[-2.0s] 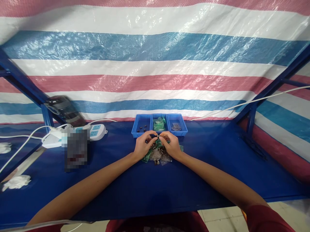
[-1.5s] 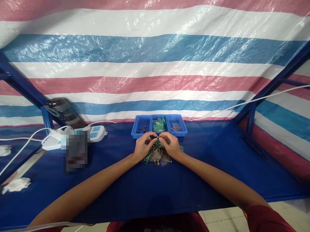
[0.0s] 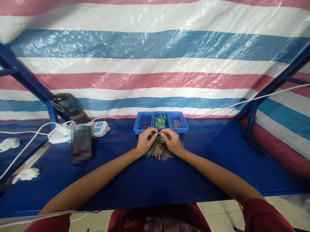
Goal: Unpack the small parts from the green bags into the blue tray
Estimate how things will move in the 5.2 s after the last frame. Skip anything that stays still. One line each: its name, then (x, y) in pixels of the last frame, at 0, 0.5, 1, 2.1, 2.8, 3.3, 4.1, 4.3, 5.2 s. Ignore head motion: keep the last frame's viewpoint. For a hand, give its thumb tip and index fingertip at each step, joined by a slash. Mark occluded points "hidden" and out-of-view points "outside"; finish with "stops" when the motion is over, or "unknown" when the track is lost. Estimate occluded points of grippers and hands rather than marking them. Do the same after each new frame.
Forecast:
left hand: (157, 134)/(158, 132) (157, 135)/(157, 131) (157, 135)/(158, 132) (158, 136)/(158, 132) (158, 135)/(159, 131) (158, 135)/(158, 131) (154, 132)/(156, 134) (151, 130)/(153, 138) (143, 118)/(144, 113)

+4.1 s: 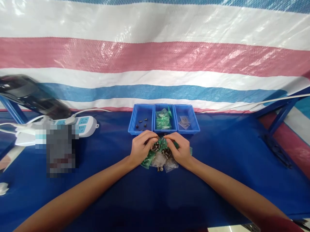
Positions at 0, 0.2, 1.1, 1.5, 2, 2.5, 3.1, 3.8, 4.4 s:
small green plastic bag: (147, 162) (147, 162) (147, 162) (147, 162) (150, 156) (166, 147) (164, 140) stops
left hand: (157, 138)/(158, 139) (153, 136)/(154, 144) (140, 116)/(142, 109) (149, 158)/(144, 150) (143, 160)/(141, 162) (154, 143)/(156, 146) (161, 142)/(160, 142) (161, 142)/(157, 143) (160, 141)/(158, 143)
right hand: (169, 139)/(164, 138) (169, 140)/(164, 139) (169, 141)/(163, 140) (168, 141)/(163, 140) (169, 142)/(163, 140) (177, 144)/(169, 149) (171, 139)/(172, 146) (168, 142)/(171, 147) (170, 143)/(171, 148)

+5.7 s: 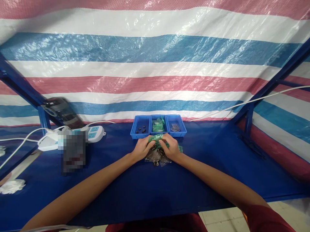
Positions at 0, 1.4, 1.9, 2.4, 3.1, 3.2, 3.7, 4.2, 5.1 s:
right hand: (161, 141)/(160, 143) (161, 141)/(160, 143) (161, 140)/(160, 143) (161, 141)/(161, 143) (161, 140)/(160, 143) (162, 138)/(162, 142) stops

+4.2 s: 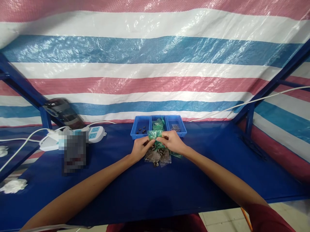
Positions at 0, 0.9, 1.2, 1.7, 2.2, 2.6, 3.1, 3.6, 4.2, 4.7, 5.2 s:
small green plastic bag: (155, 136) (155, 134) (155, 135) (157, 137) (157, 134) (159, 119) (159, 125) stops
left hand: (155, 141)/(151, 147) (155, 139)/(153, 143) (156, 141)/(154, 147) (157, 142)/(153, 147) (154, 140)/(153, 142) (151, 136)/(150, 135) (151, 137)/(151, 136) (151, 137)/(152, 137) (148, 134)/(148, 133) (149, 134)/(149, 134) (150, 137)/(151, 136)
right hand: (157, 138)/(166, 143) (157, 139)/(164, 142) (157, 143)/(164, 146) (158, 136)/(159, 135) (160, 135)/(162, 138) (162, 117)/(162, 119) (162, 123)/(161, 126) (161, 129)/(160, 131) (154, 150)/(154, 155) (156, 165)/(160, 163) (156, 139)/(160, 142)

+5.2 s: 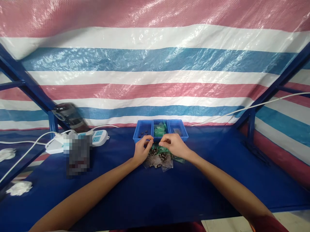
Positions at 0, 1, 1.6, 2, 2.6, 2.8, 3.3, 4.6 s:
small black part: (154, 139) (161, 142) (160, 141) (161, 143) (160, 143) (160, 143) (160, 141) (158, 141)
left hand: (152, 141)/(153, 140) (159, 146)/(160, 143) (159, 145)/(160, 142) (159, 146)/(160, 142) (159, 146)/(160, 143) (158, 146)/(160, 143) (158, 145)/(158, 141) (155, 144)/(157, 142)

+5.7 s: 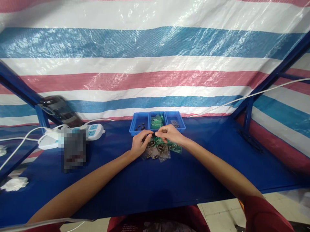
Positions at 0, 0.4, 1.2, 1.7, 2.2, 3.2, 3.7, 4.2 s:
right hand: (155, 135)/(159, 138) (156, 134)/(162, 139) (155, 136)/(156, 138) (156, 134)/(156, 137) (156, 133)/(157, 135) (157, 129)/(155, 135) (157, 129)/(155, 131) (158, 126)/(160, 129)

